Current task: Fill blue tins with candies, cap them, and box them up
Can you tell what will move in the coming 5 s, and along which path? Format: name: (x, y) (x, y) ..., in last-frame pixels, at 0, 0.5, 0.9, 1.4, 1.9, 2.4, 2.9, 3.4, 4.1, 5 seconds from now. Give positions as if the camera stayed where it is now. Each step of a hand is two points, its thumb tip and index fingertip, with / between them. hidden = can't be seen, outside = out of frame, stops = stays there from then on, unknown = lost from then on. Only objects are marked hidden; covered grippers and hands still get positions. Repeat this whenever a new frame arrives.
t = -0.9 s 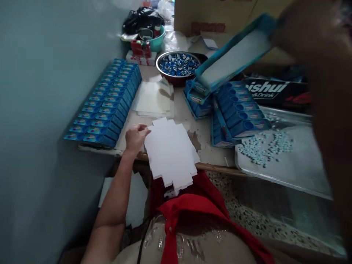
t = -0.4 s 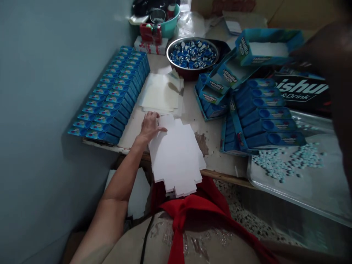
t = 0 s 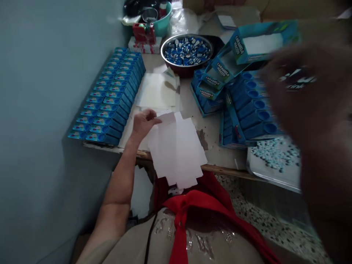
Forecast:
white die-cut box blank: (177, 150) (174, 148) (175, 146) (173, 148) (174, 141) (177, 158) (181, 158) (180, 163) (184, 158) (181, 165)
left hand: (160, 121)/(155, 119) (161, 112)/(160, 113) (165, 117)/(164, 108) (160, 116)/(161, 118) (156, 108)/(151, 107) (159, 137)/(159, 130) (163, 142)/(167, 128) (181, 142)/(183, 134) (168, 128)/(163, 123) (169, 139)/(169, 136)

